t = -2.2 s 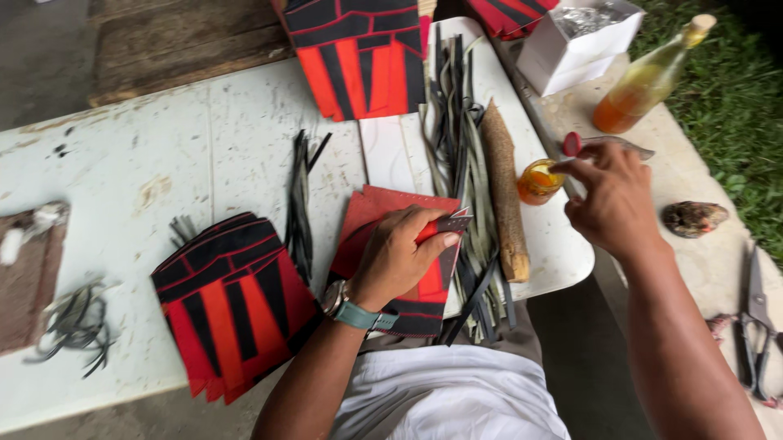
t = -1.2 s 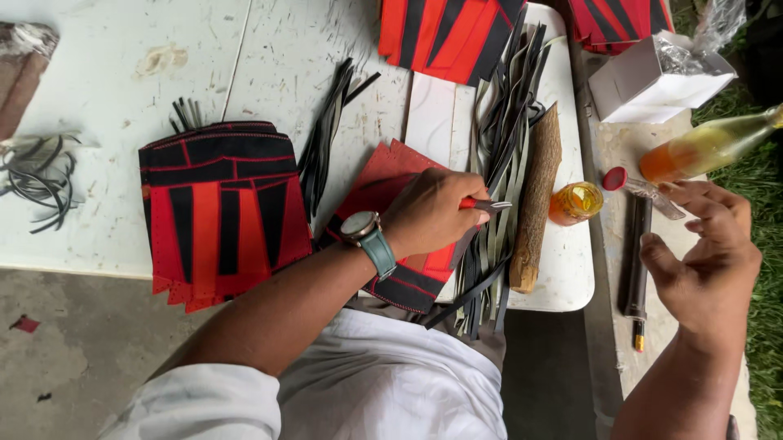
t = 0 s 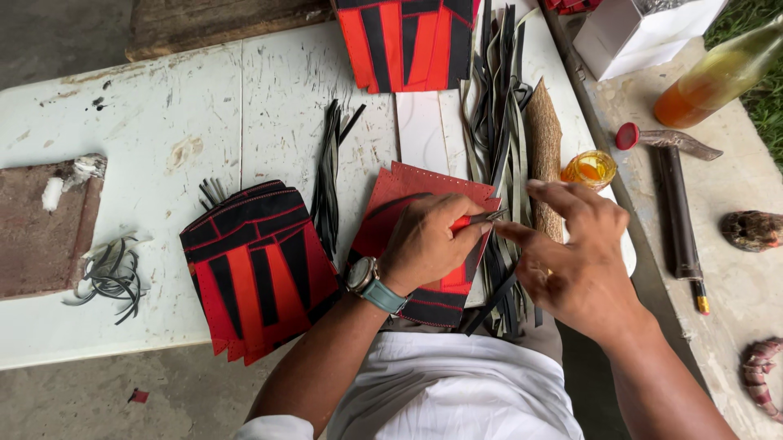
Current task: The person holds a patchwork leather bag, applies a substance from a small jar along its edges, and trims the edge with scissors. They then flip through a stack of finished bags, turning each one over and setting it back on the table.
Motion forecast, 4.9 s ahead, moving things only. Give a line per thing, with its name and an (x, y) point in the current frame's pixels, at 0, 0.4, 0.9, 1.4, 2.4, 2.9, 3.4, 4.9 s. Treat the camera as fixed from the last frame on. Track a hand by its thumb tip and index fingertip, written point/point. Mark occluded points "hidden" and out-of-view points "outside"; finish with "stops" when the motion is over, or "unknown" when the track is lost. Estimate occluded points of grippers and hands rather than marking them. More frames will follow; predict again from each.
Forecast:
red and black patchwork leather bag panels with yellow triangle and zipper: (422, 238) (418, 238) (419, 236) (420, 236) (421, 239) (423, 239) (422, 240) (408, 231)
left hand: (486, 226)/(478, 215) (483, 229)/(472, 219) (487, 224)/(480, 213) (490, 225)/(482, 208) (494, 227)/(488, 204) (496, 236)/(490, 207) (499, 231)/(490, 210) (468, 202)/(460, 164)
right hand: (530, 256)/(504, 229) (535, 254)/(516, 214) (520, 248)/(497, 220) (538, 253)/(520, 228) (548, 242)/(527, 211) (546, 240)/(593, 186) (561, 237)/(537, 197) (596, 110)/(617, 65)

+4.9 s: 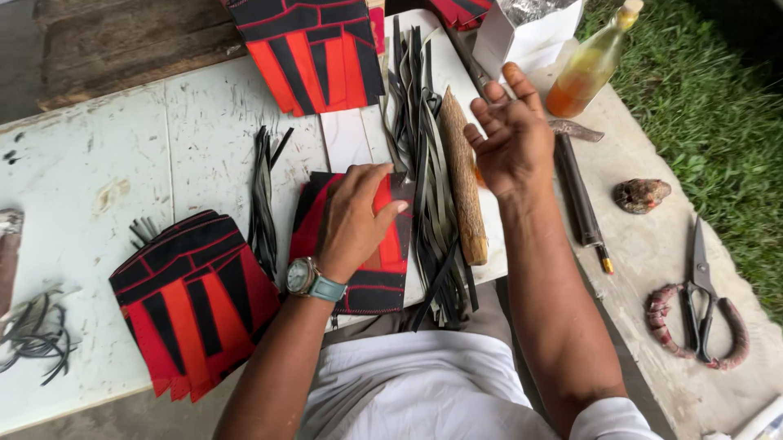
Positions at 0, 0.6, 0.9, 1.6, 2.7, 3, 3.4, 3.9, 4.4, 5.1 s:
red and black patchwork leather bag panels with yellow triangle and zipper: (352, 242) (355, 240) (358, 239) (360, 235) (289, 209) (312, 223) (286, 229) stops
left hand: (403, 207)/(390, 172) (374, 311)/(362, 301) (373, 309)/(360, 291) (385, 305)/(384, 264) (201, 250)/(211, 229) (246, 229)/(214, 220) (436, 165)/(408, 98) (428, 183)/(395, 120) (433, 180)/(395, 125) (431, 180)/(390, 133)
right hand: (500, 110)/(510, 69) (534, 195)/(568, 138) (469, 247)/(499, 181) (475, 229)/(513, 177) (458, 198)/(468, 130) (463, 204)/(461, 133) (464, 206)/(480, 134) (432, 235)/(432, 159) (443, 232)/(440, 152) (434, 237)/(434, 161)

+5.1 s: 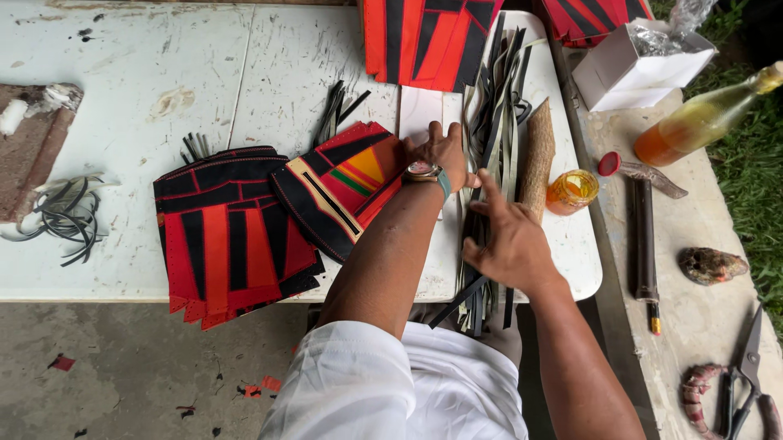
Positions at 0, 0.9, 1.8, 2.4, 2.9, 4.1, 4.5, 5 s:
red and black patchwork leather bag panels with yellow triangle and zipper: (340, 186) (340, 186) (376, 187) (383, 167) (403, 167) (425, 166) (419, 177) (405, 184)
left hand: (480, 186)/(454, 127) (491, 174)/(473, 121) (336, 168)/(308, 145) (320, 194)/(314, 161) (326, 219)/(329, 180) (335, 201)/(335, 172) (332, 186)/(330, 156) (346, 183)/(340, 151)
right hand: (471, 242)/(496, 167) (513, 230)/(563, 169) (527, 249)/(570, 208) (527, 243)/(565, 208) (527, 246)/(567, 212) (548, 246)/(575, 215) (557, 244)/(580, 212) (543, 253)/(558, 223)

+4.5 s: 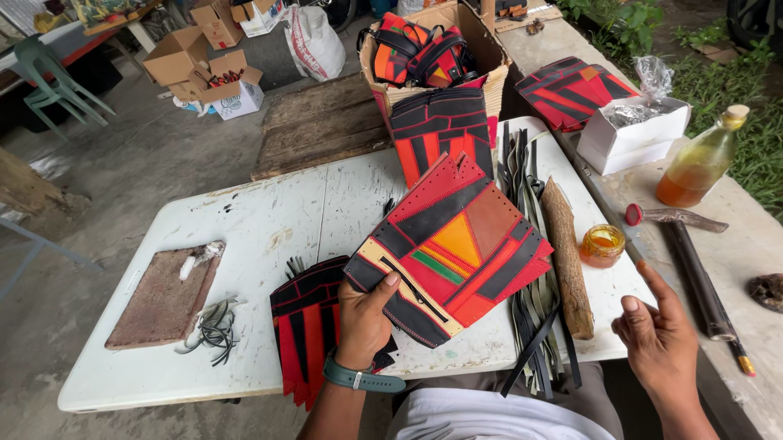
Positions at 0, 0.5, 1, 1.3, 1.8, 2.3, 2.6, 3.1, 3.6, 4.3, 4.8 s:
red and black patchwork leather bag panels with yellow triangle and zipper: (450, 251) (453, 253) (449, 259) (449, 266) (482, 312) (499, 313) (470, 291) (478, 289) (457, 294) (487, 323) (500, 327)
left hand: (395, 275)/(390, 253) (406, 271)/(398, 248) (404, 279)/(400, 256) (399, 286)/(397, 259) (422, 308)/(428, 284) (447, 326)/(448, 295) (410, 306)/(408, 278) (424, 324)/(422, 283) (402, 315)/(402, 292) (429, 329)/(438, 312) (448, 311)/(447, 296)
right hand: (624, 299)/(640, 263) (612, 310)/(618, 277) (605, 318)/(635, 267) (616, 315)/(641, 270) (577, 327)/(621, 204) (559, 294)/(608, 203) (599, 366)/(629, 244) (591, 323)/(637, 245) (634, 331)/(632, 248) (609, 328)/(664, 229) (550, 322)/(596, 238)

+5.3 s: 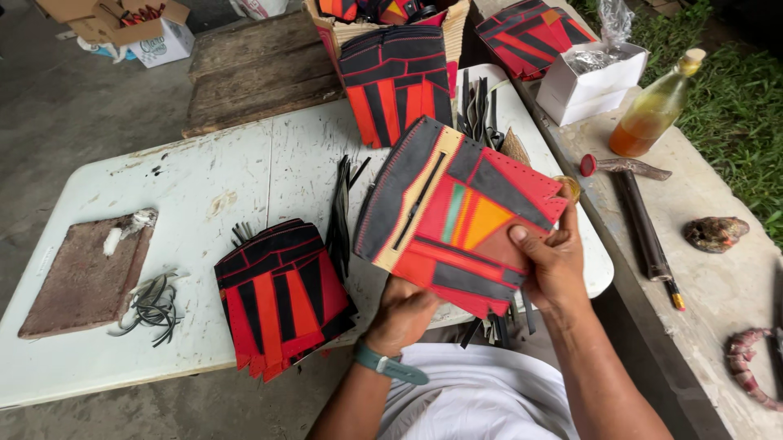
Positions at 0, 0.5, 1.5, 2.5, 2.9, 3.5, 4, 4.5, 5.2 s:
red and black patchwork leather bag panels with yellow triangle and zipper: (459, 220) (402, 233) (418, 277) (425, 307) (424, 305) (427, 294) (429, 293) (419, 267) (428, 240)
left hand: (430, 286)/(425, 234) (375, 263)/(368, 230) (405, 277)/(412, 243) (421, 289)/(432, 258) (423, 287)/(434, 254) (419, 285)/(429, 247) (418, 284)/(428, 246) (411, 260)/(417, 231) (420, 240)/(430, 209)
right hand: (515, 233)/(557, 183) (555, 235)/(560, 190) (570, 237)/(568, 206) (540, 284)/(500, 247) (526, 319)/(485, 258) (509, 310)/(485, 251) (499, 316)/(481, 266) (576, 214)/(570, 185) (531, 360)/(494, 285)

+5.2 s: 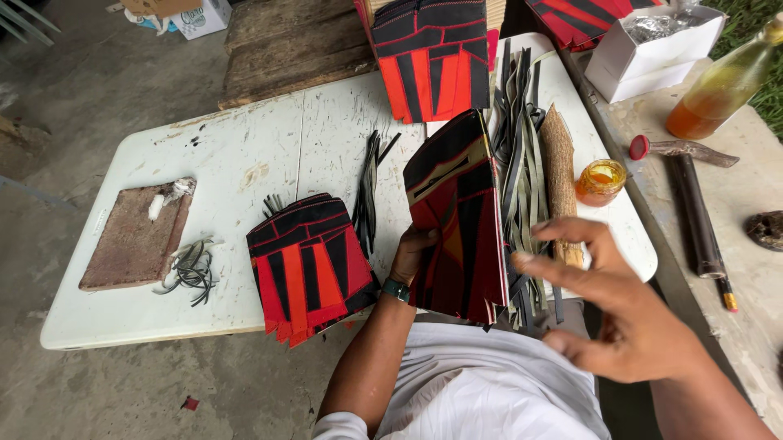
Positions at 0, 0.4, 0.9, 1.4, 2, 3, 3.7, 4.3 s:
red and black patchwork leather bag panels with yellow triangle and zipper: (455, 220) (454, 235) (455, 253) (449, 228) (430, 220) (437, 222) (427, 218) (428, 224)
left hand: (447, 220)/(459, 188) (448, 231)/(461, 192) (455, 244)/(472, 202) (441, 228)/(451, 197) (406, 248)/(403, 211) (422, 233)/(418, 191) (423, 228)/(424, 184) (427, 227)/(426, 185)
right hand: (554, 348)/(521, 269) (526, 301)/(511, 244) (527, 271)/(512, 210) (538, 331)/(504, 272) (584, 215)/(590, 179) (558, 307)/(518, 242) (521, 339)/(506, 281) (533, 387)/(509, 329)

